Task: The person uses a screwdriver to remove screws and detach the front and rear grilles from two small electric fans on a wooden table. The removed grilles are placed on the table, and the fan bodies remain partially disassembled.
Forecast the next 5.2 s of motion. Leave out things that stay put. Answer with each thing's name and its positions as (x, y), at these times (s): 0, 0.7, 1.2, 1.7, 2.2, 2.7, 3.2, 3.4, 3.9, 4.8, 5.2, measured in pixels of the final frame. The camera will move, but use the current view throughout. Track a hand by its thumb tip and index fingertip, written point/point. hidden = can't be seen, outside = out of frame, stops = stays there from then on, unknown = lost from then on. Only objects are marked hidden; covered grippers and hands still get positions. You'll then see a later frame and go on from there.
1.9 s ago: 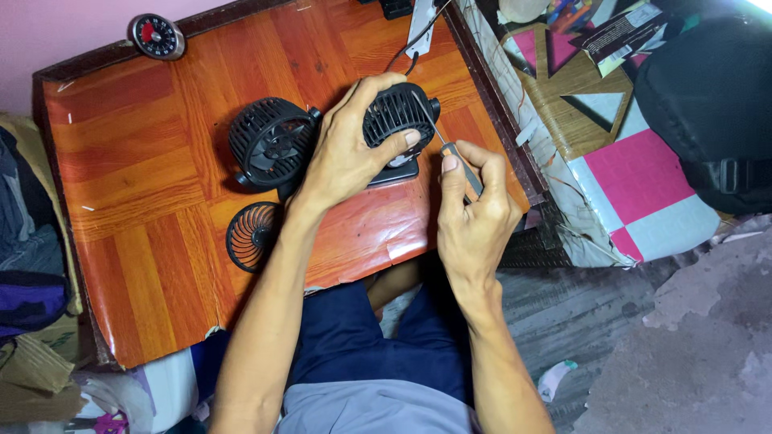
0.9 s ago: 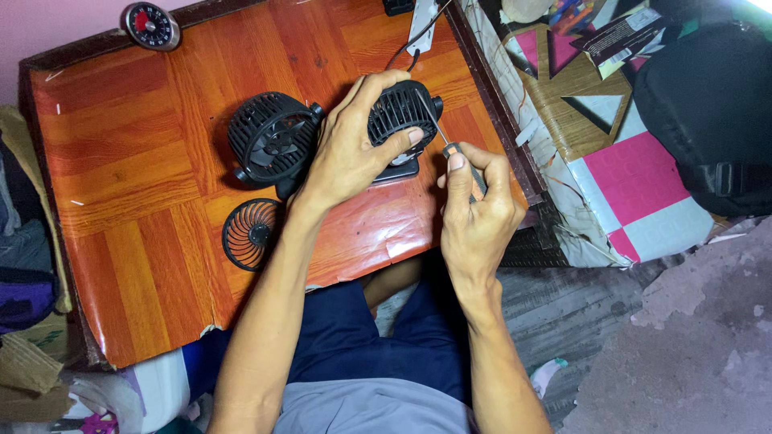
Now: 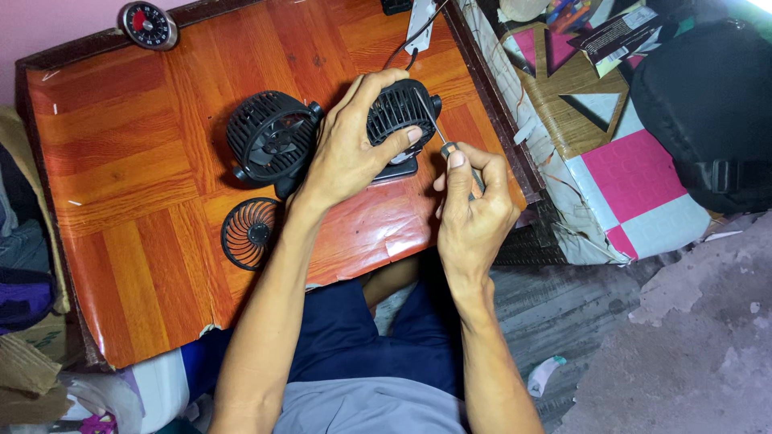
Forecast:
right hand: (458, 153)/(455, 152) (457, 152)/(452, 154) (457, 152)/(452, 153) (457, 151)/(453, 154) (458, 150)/(454, 154) (457, 152)/(456, 156) (457, 152)/(454, 156) (457, 150)/(452, 155) (449, 153)/(452, 149) (461, 137)/(487, 124) (462, 137)/(495, 123)

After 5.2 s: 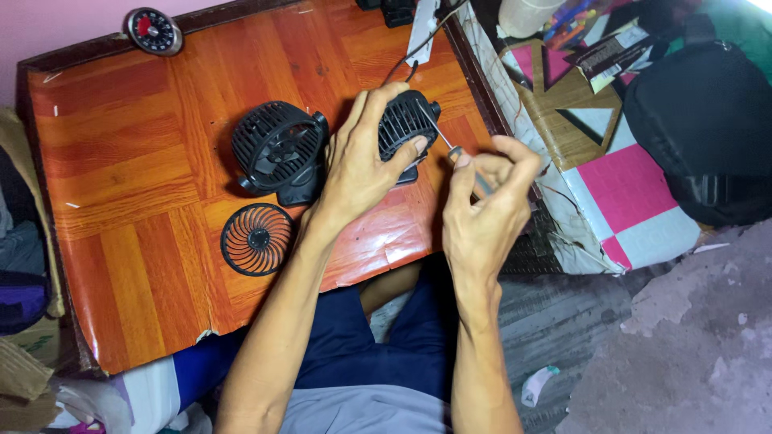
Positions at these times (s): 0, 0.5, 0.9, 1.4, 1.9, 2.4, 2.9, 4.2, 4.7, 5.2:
orange and gray screwdriver: (455, 153) (453, 153) (452, 155) (454, 156) (449, 153) (449, 155) (445, 154) (440, 185) (426, 191) (426, 191)
left hand: (422, 141)/(401, 82) (420, 143)/(400, 84) (420, 143)/(400, 86) (422, 144)/(402, 86) (420, 144)/(400, 89) (421, 141)/(399, 84) (420, 145)/(398, 88) (342, 137)/(356, 130) (353, 142)/(354, 132) (341, 117)/(350, 125)
right hand: (466, 148)/(498, 135) (450, 154)/(475, 142) (454, 152)/(485, 140) (448, 156)/(475, 140) (453, 152)/(456, 152) (469, 152)/(454, 154) (447, 144)/(462, 137) (433, 178)/(440, 172) (415, 186)/(450, 115) (394, 191)/(439, 112)

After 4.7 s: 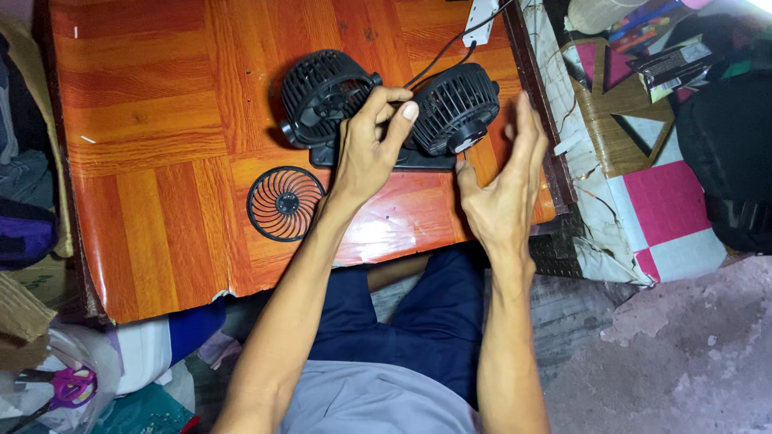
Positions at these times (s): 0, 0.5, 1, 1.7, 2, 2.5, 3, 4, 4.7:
black dual-head electric fan: (388, 116) (387, 112) (396, 108) (401, 106) (397, 104) (394, 103) (386, 107) (378, 105) (377, 102)
left hand: (410, 108)/(409, 98) (404, 78)/(405, 91) (431, 76)/(420, 92) (473, 166)/(468, 50) (470, 126)/(439, 53) (479, 119)/(447, 76) (447, 75)/(450, 104) (430, 52)/(445, 81) (420, 50)/(425, 84)
right hand: (466, 163)/(527, 93) (445, 166)/(515, 89) (448, 174)/(516, 99) (462, 167)/(512, 108) (476, 161)/(496, 131) (425, 155)/(498, 78) (416, 157)/(492, 93) (419, 167)/(453, 85) (425, 165)/(456, 84)

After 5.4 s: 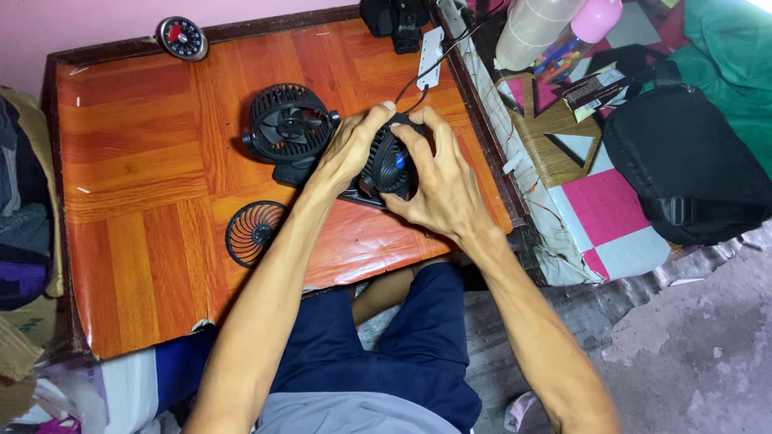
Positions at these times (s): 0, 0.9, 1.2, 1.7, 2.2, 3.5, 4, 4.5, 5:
orange and gray screwdriver: (426, 200) (426, 200) (426, 200) (459, 179) (475, 123) (432, 137) (426, 132) stops
left hand: (386, 104)/(395, 128) (384, 106)/(391, 132) (395, 113)/(384, 131) (408, 191)/(376, 119) (394, 198)/(412, 120) (395, 194)/(412, 116) (392, 197)/(412, 118) (393, 194)/(408, 116) (394, 196)/(406, 122)
right hand: (387, 193)/(397, 126) (388, 201)/(419, 139) (419, 212)/(450, 199) (463, 189)/(469, 190) (491, 125)/(492, 96) (441, 129)/(434, 110) (429, 125)/(434, 107) (414, 124)/(441, 102) (421, 142)/(424, 115)

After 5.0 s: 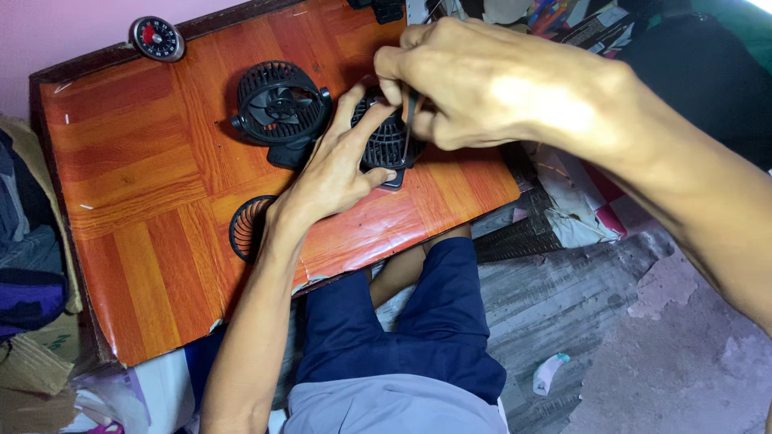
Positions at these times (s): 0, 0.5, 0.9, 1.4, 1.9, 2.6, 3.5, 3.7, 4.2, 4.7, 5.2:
black dual-head electric fan: (334, 127) (333, 129) (330, 132) (332, 131) (325, 129) (328, 131) (327, 134) (327, 134) (307, 127) (317, 144) (342, 166)
orange and gray screwdriver: (410, 113) (408, 126) (462, 142) (467, 174) (453, 187) (478, 188) (523, 195) (524, 196) (506, 180) (494, 144) (351, 57)
left hand: (390, 180)/(392, 101) (392, 180)/(390, 93) (395, 182)/(392, 91) (402, 174)/(388, 88) (402, 167)/(372, 85) (415, 138)/(371, 82) (399, 123)/(375, 99) (394, 123)/(376, 104) (343, 105)/(347, 93) (312, 134)/(303, 119) (286, 161)/(255, 131)
right hand: (405, 122)/(405, 92) (405, 105)/(418, 97) (473, 143)/(480, 128) (479, 174)/(481, 171) (459, 199)/(468, 186) (484, 191)/(489, 193) (522, 198)/(522, 182) (529, 200)/(525, 183) (523, 184)/(527, 184) (501, 159)/(513, 152) (355, 82)/(352, 69)

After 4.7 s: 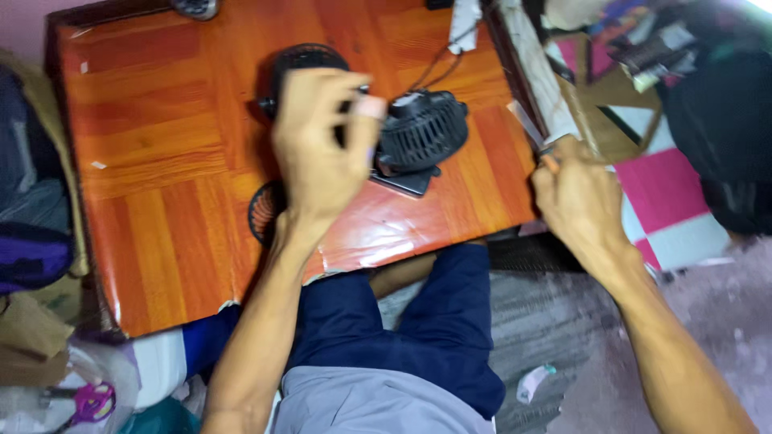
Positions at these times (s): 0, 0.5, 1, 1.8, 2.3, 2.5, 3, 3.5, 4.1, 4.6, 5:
black dual-head electric fan: (365, 122) (381, 148) (380, 156) (406, 130) (410, 135) (402, 138) (398, 138) (394, 137) stops
orange and gray screwdriver: (542, 148) (415, 30) (314, 75) (554, 80) (500, 153) (481, 157) (481, 157) (481, 157) (481, 157) hidden hidden
left hand: (364, 111)/(354, 91) (323, 132)/(295, 94) (338, 168)/(309, 129) (390, 127)/(382, 101) (507, 96)/(477, 73) (462, 78)/(470, 86) (448, 83)/(463, 91) (447, 82)/(460, 94) (443, 81)/(462, 94) stops
right hand: (545, 166)/(559, 161) (414, 59)/(412, 43) (333, 88)/(323, 79) (536, 81)/(548, 83) (499, 164)/(510, 137) (500, 143)/(521, 112) (440, 157)/(487, 82) (441, 156)/(485, 86) (440, 158)/(496, 101) (436, 155)/(495, 103) (428, 154)/(490, 116)

